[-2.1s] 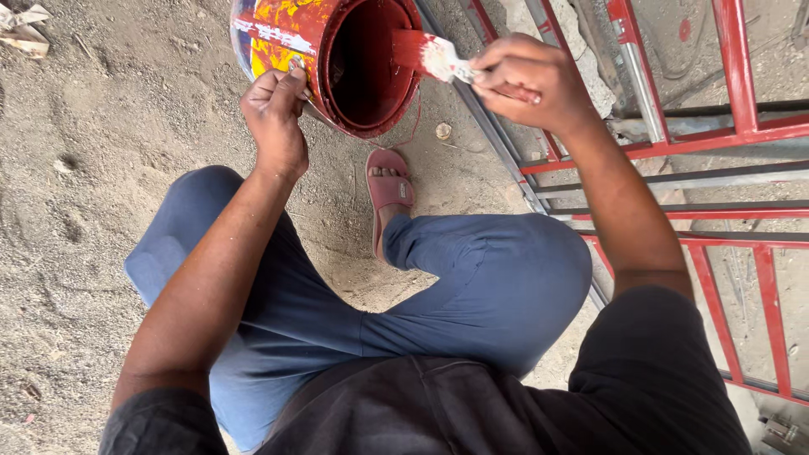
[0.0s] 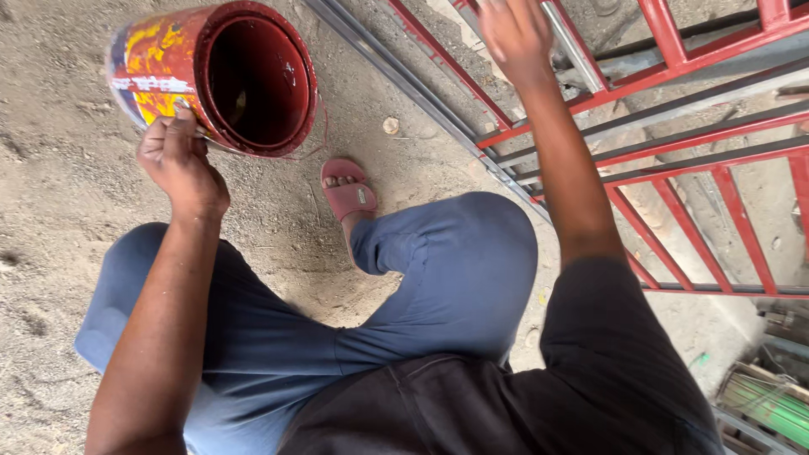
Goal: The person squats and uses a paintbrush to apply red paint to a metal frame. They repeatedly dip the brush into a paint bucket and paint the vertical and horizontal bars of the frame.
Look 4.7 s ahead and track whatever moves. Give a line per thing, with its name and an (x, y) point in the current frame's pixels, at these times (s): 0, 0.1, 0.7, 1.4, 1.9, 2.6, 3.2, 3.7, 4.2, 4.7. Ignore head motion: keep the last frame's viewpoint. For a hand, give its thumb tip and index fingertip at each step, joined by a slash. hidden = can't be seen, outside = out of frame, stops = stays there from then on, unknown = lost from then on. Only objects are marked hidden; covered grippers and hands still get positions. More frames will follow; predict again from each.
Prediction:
red paint bucket with yellow label: (215, 78) (215, 80) (237, 81) (249, 85) (253, 81) (255, 79) (258, 80) (255, 75) (260, 75) (264, 85)
paintbrush with red bristles: hidden (523, 21) (523, 54) (569, 83) (595, 116) (569, 118) (597, 133) (596, 123) hidden hidden
left hand: (182, 112)/(188, 132) (180, 112)/(187, 133) (192, 116)/(192, 135) (203, 114)/(198, 134) (197, 113)/(197, 128) (195, 107)/(189, 121) (194, 110)/(186, 123) (191, 112)/(190, 124) (203, 111)/(197, 122) (203, 116)/(194, 140)

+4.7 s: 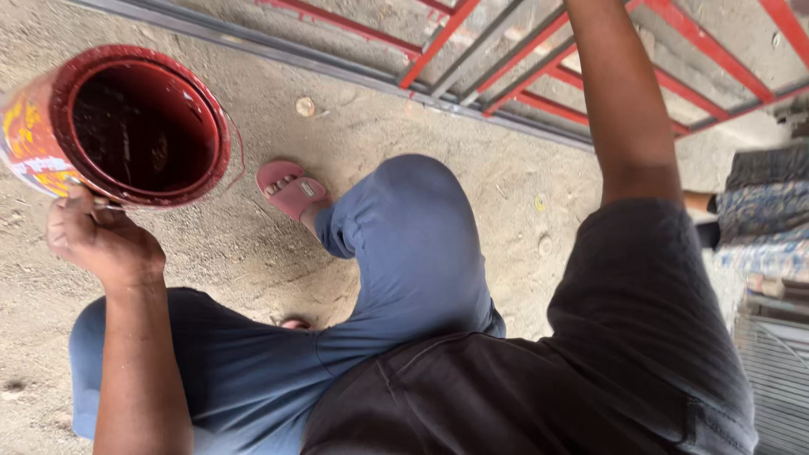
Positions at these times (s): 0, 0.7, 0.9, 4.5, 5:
red paint bucket with yellow label: (120, 126) (132, 155) (137, 158) (0, 249) outside
paintbrush with red bristles: hidden (151, 137) (161, 147) outside outside
left hand: (74, 187)/(79, 214) (101, 184)/(115, 208) (107, 188)/(121, 208) outside/(8, 340) outside

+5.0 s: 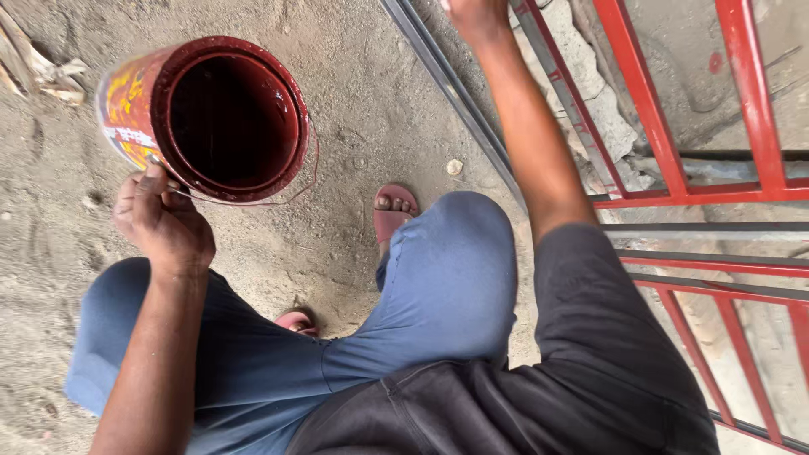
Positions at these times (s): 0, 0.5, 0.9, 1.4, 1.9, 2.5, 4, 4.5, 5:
red paint bucket with yellow label: (206, 119) (217, 116) (252, 124) (269, 126) (258, 130) (267, 125) (250, 120) stops
paintbrush with red bristles: (456, 11) (467, 25) (327, 103) (302, 130) (343, 113) (387, 121) (481, 43) (518, 68) (517, 68)
left hand: (154, 169)/(152, 183) (169, 162)/(169, 170) (220, 145)/(224, 162) (234, 136)/(240, 152) (227, 135)/(233, 154) (230, 132)/(232, 157) (215, 143)/(217, 166) (203, 145)/(206, 167) (205, 146)/(205, 165)

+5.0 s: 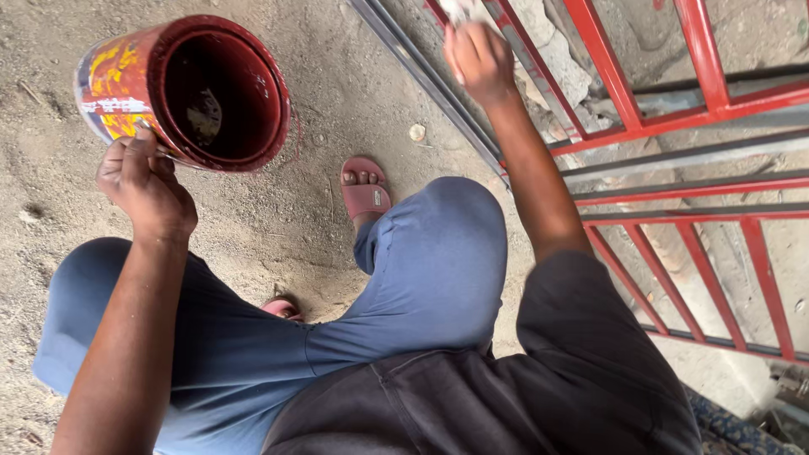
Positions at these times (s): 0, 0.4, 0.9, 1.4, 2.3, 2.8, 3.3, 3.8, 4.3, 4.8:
red paint bucket with yellow label: (185, 94) (199, 82) (217, 66) (235, 72) (240, 75) (233, 75) (244, 78) (251, 75) (245, 61) outside
paintbrush with red bristles: (463, 13) (513, 70) (539, 113) (544, 136) (574, 166) (576, 170) (562, 173) (583, 172) (569, 149) outside
left hand: (141, 132)/(145, 153) (144, 127)/(144, 140) (155, 109)/(151, 111) (169, 109)/(165, 113) (170, 110)/(167, 103) (160, 113)/(165, 108) (170, 112)/(171, 108) (174, 111)/(177, 104) (170, 96)/(174, 92) outside
right hand: (461, 35)/(470, 55) (505, 90)/(505, 98) (523, 130)/(527, 141) (532, 150)/(532, 153) (562, 182)/(563, 186) (567, 180)/(566, 189) (561, 185)/(563, 195) (567, 183)/(569, 191) (568, 159)/(571, 174) outside

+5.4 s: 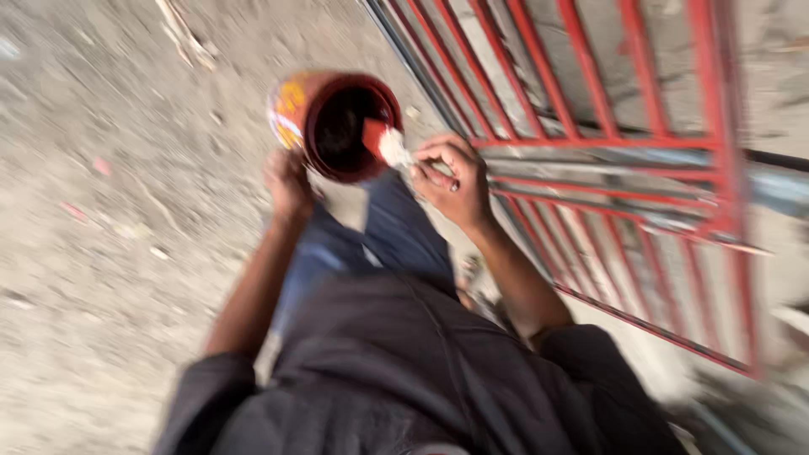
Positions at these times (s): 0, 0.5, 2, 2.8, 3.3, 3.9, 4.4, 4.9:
red paint bucket with yellow label: (335, 124) (299, 160) (274, 284) (233, 198) (250, 238) (309, 290) (290, 223) (299, 117)
paintbrush with red bristles: (398, 153) (301, 189) (326, 365) (271, 287) (280, 306) (363, 362) (379, 320) (332, 193)
left hand: (291, 154)/(292, 161) (251, 172)/(243, 188) (217, 277)/(213, 288) (165, 170)/(140, 175) (202, 200)/(188, 206) (267, 264)/(268, 268) (239, 194)/(220, 200) (247, 79)/(237, 81)
right hand: (411, 168)/(418, 160) (306, 219)/(299, 212) (352, 380)/(355, 390) (296, 305)/(302, 299) (281, 319)/(296, 322) (377, 382)/(384, 387) (382, 354)/(386, 351) (340, 253)/(333, 235)

